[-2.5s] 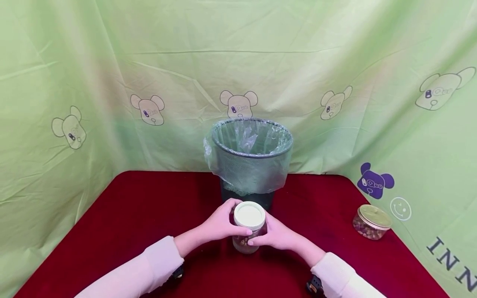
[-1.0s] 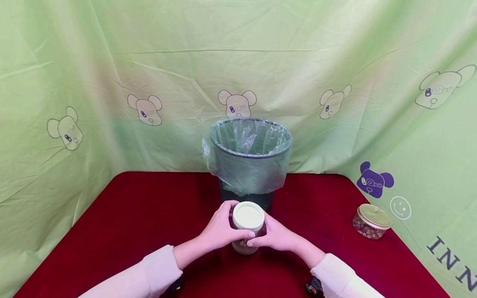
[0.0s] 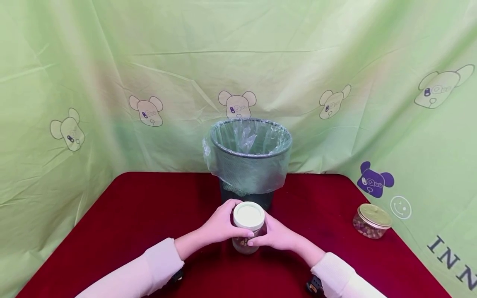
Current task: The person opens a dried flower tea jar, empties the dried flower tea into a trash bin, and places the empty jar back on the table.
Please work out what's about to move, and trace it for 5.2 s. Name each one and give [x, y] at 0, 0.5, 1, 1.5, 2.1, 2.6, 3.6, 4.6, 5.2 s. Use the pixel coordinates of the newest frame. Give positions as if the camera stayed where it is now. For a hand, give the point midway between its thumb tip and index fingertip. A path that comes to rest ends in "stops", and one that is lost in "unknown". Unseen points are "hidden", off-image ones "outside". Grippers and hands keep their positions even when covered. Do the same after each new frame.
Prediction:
white round jar lid: [249, 215] [249, 216] [249, 216] [248, 215] [249, 214] [248, 211] [222, 202] [216, 216] [215, 216]
left hand: [254, 220] [254, 221] [252, 219] [252, 218] [254, 218] [254, 215] [226, 205] [220, 219] [219, 219]

